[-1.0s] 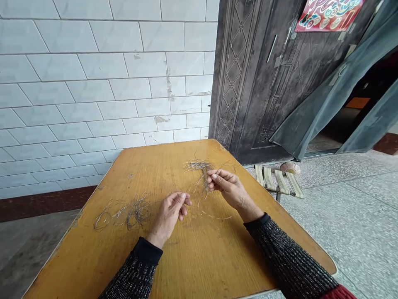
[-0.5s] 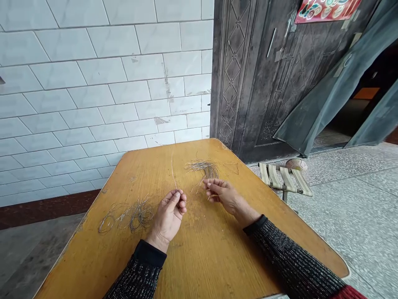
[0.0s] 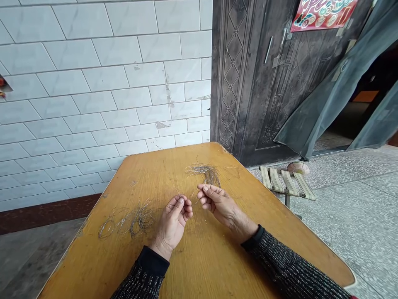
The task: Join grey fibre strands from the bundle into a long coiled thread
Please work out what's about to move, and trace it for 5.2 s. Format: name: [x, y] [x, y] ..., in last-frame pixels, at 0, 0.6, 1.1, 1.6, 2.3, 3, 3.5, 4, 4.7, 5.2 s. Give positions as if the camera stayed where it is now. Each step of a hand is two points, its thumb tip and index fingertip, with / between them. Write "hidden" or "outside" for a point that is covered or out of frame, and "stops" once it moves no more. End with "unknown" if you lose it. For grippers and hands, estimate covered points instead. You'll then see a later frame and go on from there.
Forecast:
thin grey fibre strand: [193, 196] [189, 195] [189, 196] [191, 198] [193, 201] [193, 205] [193, 203] [194, 204] [194, 205] [195, 200]
left hand: [186, 200]/[186, 200] [185, 199]/[185, 199] [187, 204]/[190, 196] [187, 210]/[193, 199] [191, 215]/[197, 207] [195, 211]/[195, 212] [190, 204]/[189, 206] [194, 209]/[193, 209] [195, 208]/[196, 212] [193, 204]/[192, 205]
right hand: [204, 188]/[199, 187] [198, 196]/[191, 195] [200, 201]/[191, 198] [200, 204]/[193, 200] [198, 200]/[193, 201] [195, 202]/[192, 202] [199, 199]/[199, 207] [200, 198]/[203, 204] [197, 204]/[195, 212] [203, 196]/[199, 198]

